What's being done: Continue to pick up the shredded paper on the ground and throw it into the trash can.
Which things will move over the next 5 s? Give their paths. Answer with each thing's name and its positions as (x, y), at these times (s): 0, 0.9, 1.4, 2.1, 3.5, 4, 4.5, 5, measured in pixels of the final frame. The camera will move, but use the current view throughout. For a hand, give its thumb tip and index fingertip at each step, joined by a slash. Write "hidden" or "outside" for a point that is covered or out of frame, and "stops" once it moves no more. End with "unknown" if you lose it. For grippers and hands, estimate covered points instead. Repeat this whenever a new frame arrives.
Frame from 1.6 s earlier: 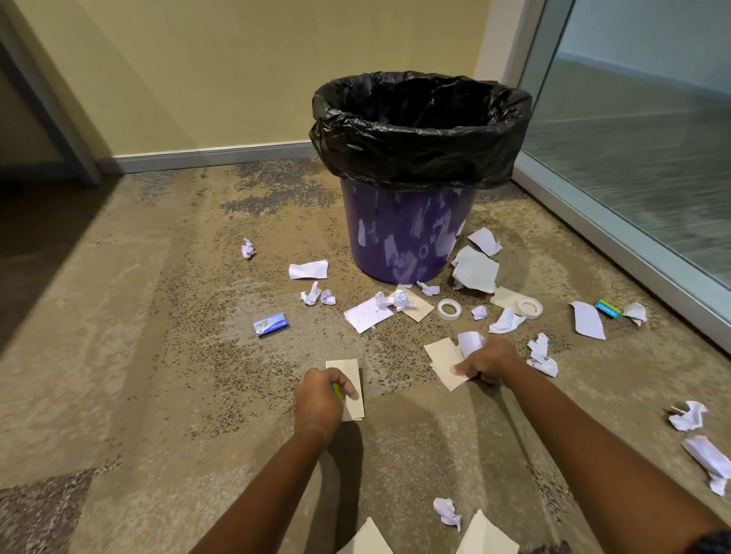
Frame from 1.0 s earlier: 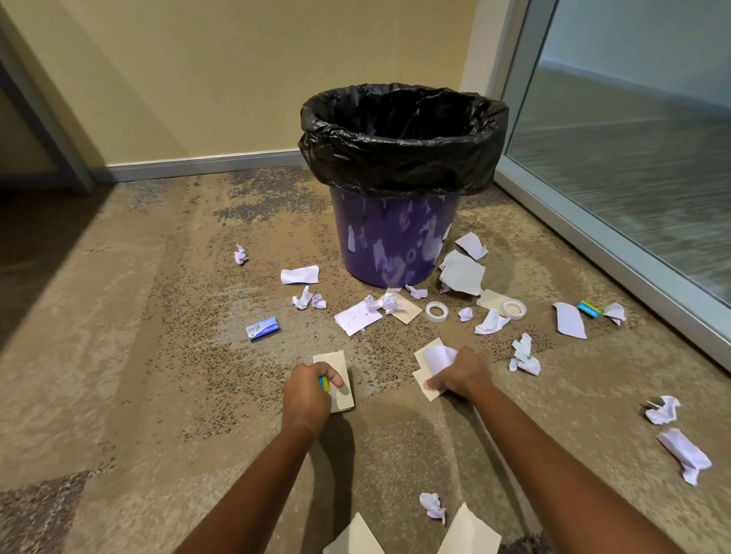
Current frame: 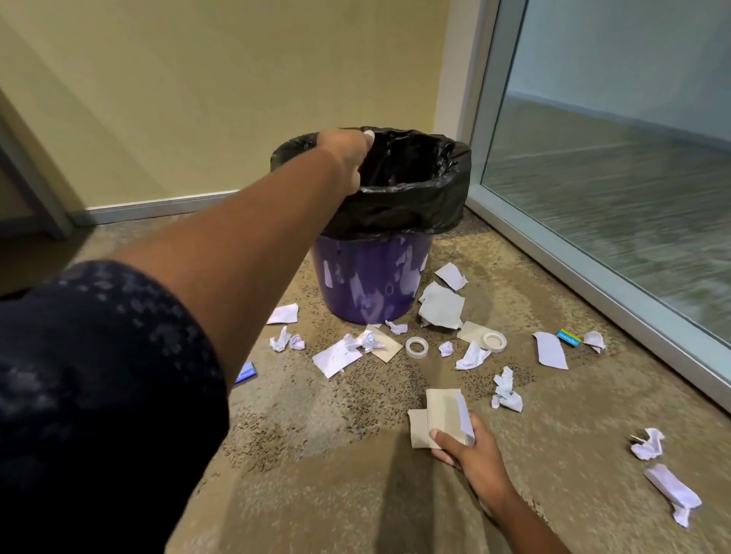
bunch of cardboard and white paper: (443, 418) (430, 127) hidden hidden hidden hidden hidden hidden
beige cardboard piece: outside outside outside outside (425, 420) (408, 154) hidden hidden
beige cardboard piece: outside outside outside outside (417, 381) (427, 130) hidden hidden
left hand: (369, 139)/(353, 139) (345, 478)/(316, 417) (345, 476)/(316, 416) outside/(391, 525) (384, 400)/(371, 385) (365, 493)/(340, 430) (362, 489)/(337, 426) (362, 488)/(363, 413)
right hand: (432, 436)/(441, 413) (409, 148)/(432, 140) (393, 160)/(417, 134) (388, 544)/(389, 487) (416, 383)/(414, 381) (421, 137)/(422, 139) (444, 187)/(443, 167) (449, 488)/(460, 428)

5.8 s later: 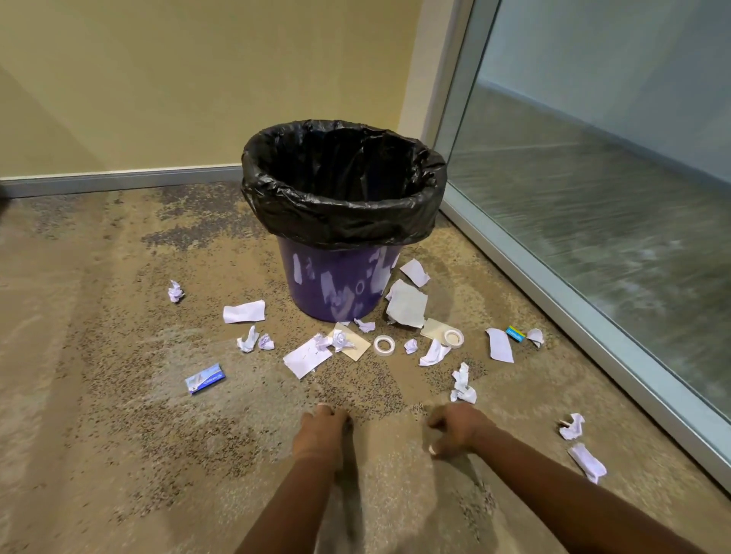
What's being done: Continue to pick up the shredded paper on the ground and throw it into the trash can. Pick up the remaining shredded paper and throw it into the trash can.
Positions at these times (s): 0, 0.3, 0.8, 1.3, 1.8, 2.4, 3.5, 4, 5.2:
tan cardboard piece: (353, 344) (353, 344) (351, 331) (384, 345) hidden hidden hidden hidden hidden
beige cardboard piece: (434, 330) (434, 330) (428, 329) (418, 336) (407, 342) (407, 342) (407, 342) (412, 343) hidden
crumpled paper wad: (333, 340) (333, 340) (365, 352) (395, 362) (432, 306) (348, 192) hidden hidden hidden
creased white paper scrap: (434, 354) (434, 354) (427, 362) (411, 392) (458, 290) hidden hidden hidden hidden
large off-white paper piece: (407, 305) (407, 305) (407, 305) (407, 305) (407, 305) (407, 305) (407, 305) (405, 298) (403, 96)
long crumpled white paper: (461, 385) (461, 385) (461, 385) (461, 385) (461, 385) (461, 385) (454, 365) (448, 362) (458, 126)
left hand: (335, 454)/(345, 411) (356, 380)/(354, 364) (379, 331)/(329, 320) (391, 360)/(367, 344) (407, 292)/(412, 274) (323, 168)/(306, 164) (399, 338)/(410, 305) (401, 330)/(410, 313) (386, 126)/(386, 99)
right hand: (433, 445)/(430, 423) (449, 354)/(446, 342) (416, 355)/(432, 318) (397, 367)/(390, 354) (445, 300)/(451, 277) (395, 125)/(411, 147) (460, 374)/(442, 365) (451, 363)/(436, 347) (448, 122)/(440, 115)

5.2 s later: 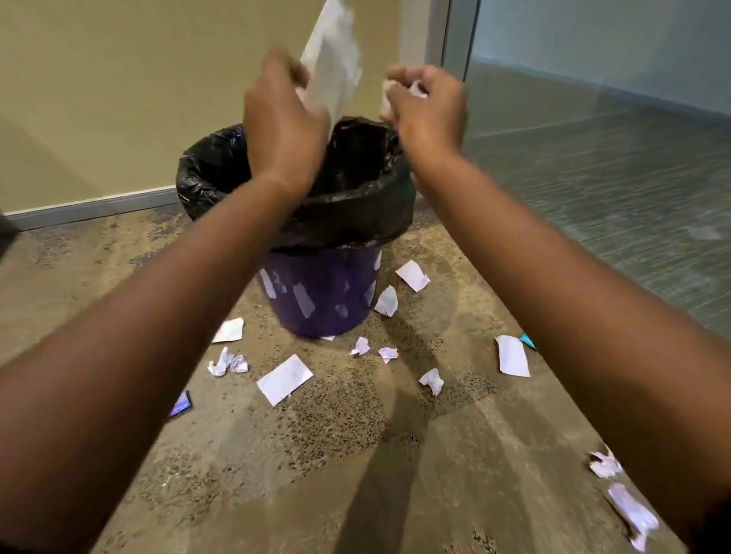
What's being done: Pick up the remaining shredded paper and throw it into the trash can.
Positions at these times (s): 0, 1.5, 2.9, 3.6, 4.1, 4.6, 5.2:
small crumpled paper scrap: (360, 346) (367, 367) hidden hidden hidden hidden hidden
curved white paper slip: (512, 355) (512, 355) (512, 355) (512, 355) (510, 355) (500, 350) (295, 35)
blue and green gum packet: (527, 340) (527, 340) (527, 340) (527, 340) (530, 340) (531, 352) (377, 97)
small folded paper scrap: (557, 343) (557, 343) hidden (557, 345) hidden hidden (402, 129)
left hand: (306, 101)/(302, 67) (284, 391)/(281, 362) (390, 314)/(371, 263) (472, 394)/(453, 352) (531, 388)/(515, 350) (499, 377)/(494, 350) (334, 149)/(300, 58)
right hand: (391, 87)/(382, 80) (376, 365)/(364, 354) (382, 113)/(378, 82) (552, 357)/(548, 339) (536, 352)/(533, 325) (539, 358)/(530, 355) (382, 105)/(377, 79)

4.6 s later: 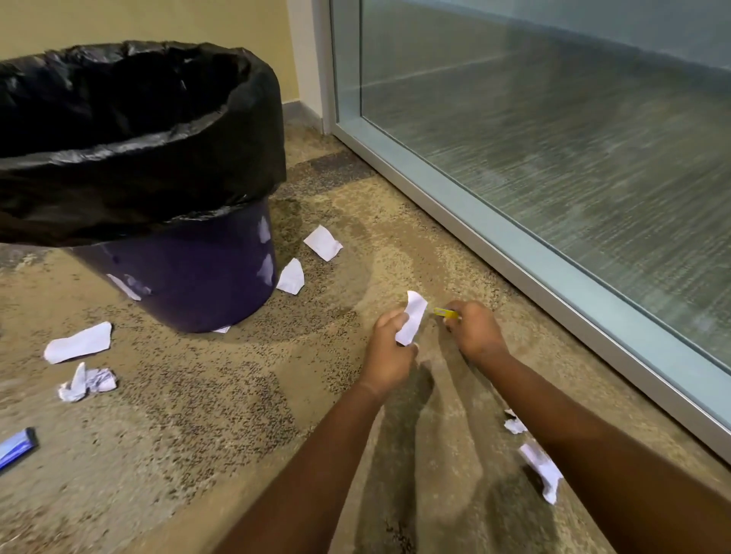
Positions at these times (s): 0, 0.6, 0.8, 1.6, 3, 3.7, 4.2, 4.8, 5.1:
curved white paper slip: (411, 316) outside hidden hidden hidden hidden hidden hidden hidden
blue and green gum packet: (443, 313) outside hidden hidden hidden hidden hidden hidden hidden
small folded paper scrap: hidden (154, 17) (83, 102) hidden hidden hidden hidden hidden hidden
left hand: (409, 347)/(405, 317) (18, 52)/outside (57, 110)/outside (324, 458)/(305, 399) outside/(159, 476) outside/(161, 487) outside outside outside
right hand: (453, 318)/(446, 316) outside (35, 37)/outside (502, 468)/(508, 399) (203, 308)/(175, 270) outside/(304, 534) unknown

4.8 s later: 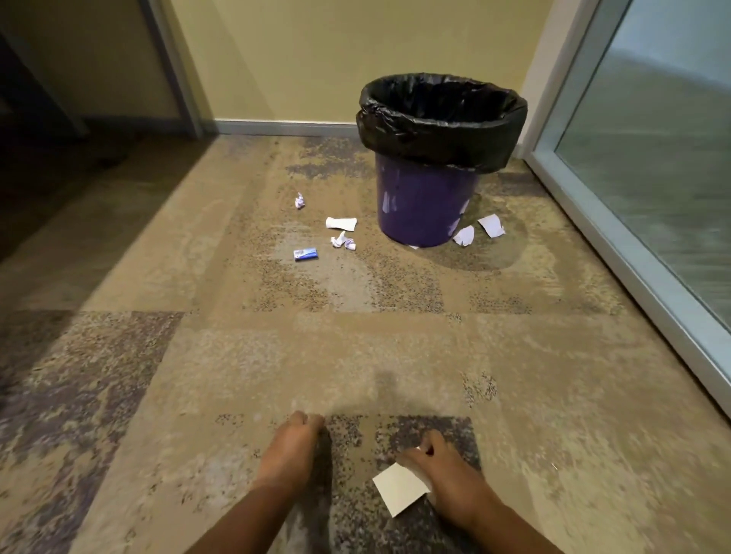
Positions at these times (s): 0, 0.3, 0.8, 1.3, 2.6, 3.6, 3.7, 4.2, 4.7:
square cardboard piece: (399, 488) (406, 431) (445, 252) (487, 121) hidden hidden hidden hidden hidden
square white paper scrap: (491, 225) (491, 225) (491, 225) (491, 225) (491, 225) (534, 210) (553, 177) (497, 61) hidden
pointed white paper scrap: (464, 235) (464, 235) (464, 235) (464, 235) hidden (511, 204) (532, 161) hidden hidden
left hand: (318, 435)/(325, 417) (332, 413)/(342, 406) (355, 268)/(370, 262) (394, 160)/(409, 144) (502, 204)/(514, 200) (493, 222)/(508, 213) (513, 190)/(524, 184) (446, 83)/(443, 90) (407, 185)/(407, 177)
right hand: (417, 475)/(394, 452) (427, 442)/(411, 451) (446, 280)/(450, 272) (468, 150)/(479, 149) (520, 201)/(511, 199) (522, 223)/(524, 219) (538, 192)/(542, 182) (490, 87)/(484, 72) (447, 136)/(449, 119)

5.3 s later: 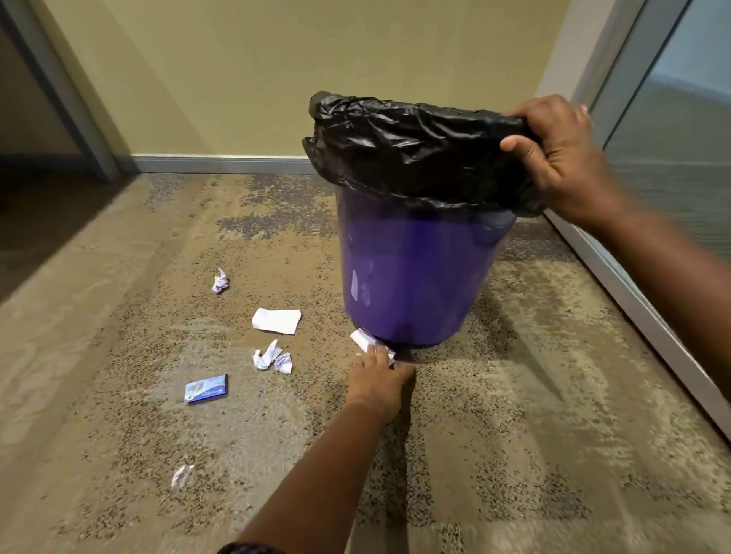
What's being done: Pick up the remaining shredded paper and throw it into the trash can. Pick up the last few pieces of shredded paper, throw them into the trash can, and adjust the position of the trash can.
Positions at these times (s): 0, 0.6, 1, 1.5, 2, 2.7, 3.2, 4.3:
purple trash can with black liner: (423, 217) (431, 231) (421, 232) (434, 232) stops
narrow white paper strip: (369, 343) (330, 338) (218, 35) hidden hidden hidden hidden hidden
rectangular white paper slip: (276, 320) (276, 320) (276, 320) (276, 320) (276, 320) (270, 320) (275, 318) (433, 184)
crumpled paper cluster: (272, 359) (272, 359) (272, 359) (272, 359) (272, 359) (282, 304) (294, 304) (474, 176)
blue and white packet: (206, 388) (206, 388) (206, 388) (206, 388) (206, 388) (206, 388) (222, 385) hidden
left hand: (392, 377)/(411, 353) (319, 367)/(324, 351) (207, 115)/(225, 97) (339, 164)/(362, 153) (207, 457)/(195, 424) (183, 369)/(198, 365) (203, 399)/(215, 362) (369, 143)/(381, 120)
right hand: (502, 134)/(497, 119) (521, 227)/(501, 206) (504, 187)/(495, 128) (434, 194)/(428, 152) (278, 375)/(259, 346) (286, 324)/(277, 311) (283, 324)/(292, 310) (457, 182)/(452, 167)

